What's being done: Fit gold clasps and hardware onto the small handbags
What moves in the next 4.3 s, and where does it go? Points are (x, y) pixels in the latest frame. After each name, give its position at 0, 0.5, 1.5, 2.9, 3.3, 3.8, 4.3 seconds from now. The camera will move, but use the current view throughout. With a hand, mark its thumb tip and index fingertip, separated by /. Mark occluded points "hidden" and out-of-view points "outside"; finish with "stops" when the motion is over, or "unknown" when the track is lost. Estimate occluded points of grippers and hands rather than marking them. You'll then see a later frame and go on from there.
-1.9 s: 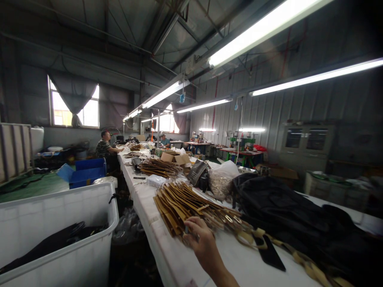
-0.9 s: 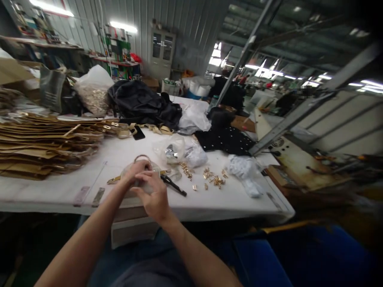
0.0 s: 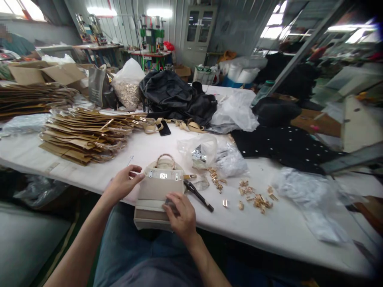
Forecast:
small beige handbag: (159, 195) (159, 190) (161, 195) (157, 196) (156, 194) (152, 195) (141, 198)
black-handled pliers: (197, 195) (197, 195) (197, 195) (197, 195) (192, 185) (209, 190) (161, 165)
small silver metal hardware: (171, 205) (170, 202) hidden (197, 159) hidden hidden hidden
left hand: (145, 173)/(141, 170) (149, 171)/(146, 168) (155, 173)/(150, 171) (150, 175)/(147, 173) (149, 174)/(146, 173) (144, 176)/(143, 174) (139, 176)/(138, 175)
right hand: (167, 205)/(166, 195) (167, 203)/(166, 194) (195, 191)/(196, 182) (197, 164)/(195, 157) (184, 186)/(185, 178) (192, 183)/(197, 182) (140, 152)/(148, 163)

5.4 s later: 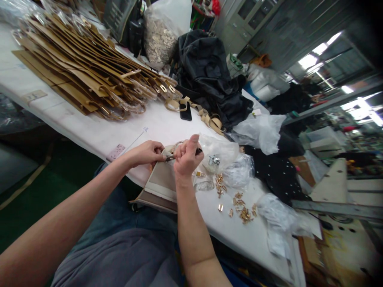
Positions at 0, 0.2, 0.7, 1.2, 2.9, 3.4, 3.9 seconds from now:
black-handled pliers: (183, 155) (182, 154) (182, 156) (185, 156) hidden hidden (181, 142)

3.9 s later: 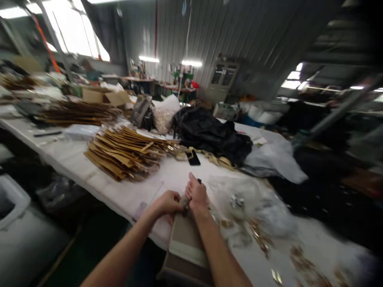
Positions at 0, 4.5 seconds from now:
small beige handbag: (188, 246) (194, 260)
black-handled pliers: (192, 195) (206, 199)
right hand: (198, 176)/(198, 194) (208, 173)/(208, 189)

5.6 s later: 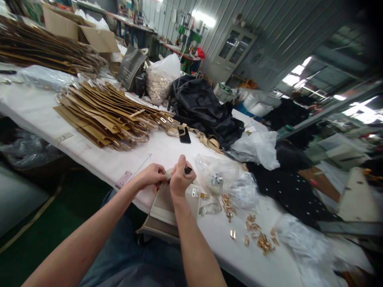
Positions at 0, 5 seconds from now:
small beige handbag: (168, 211) (195, 216)
black-handled pliers: (179, 174) (299, 229)
left hand: (166, 180)/(165, 178) (186, 188)/(175, 177)
right hand: (182, 156)/(177, 171) (224, 219)/(222, 211)

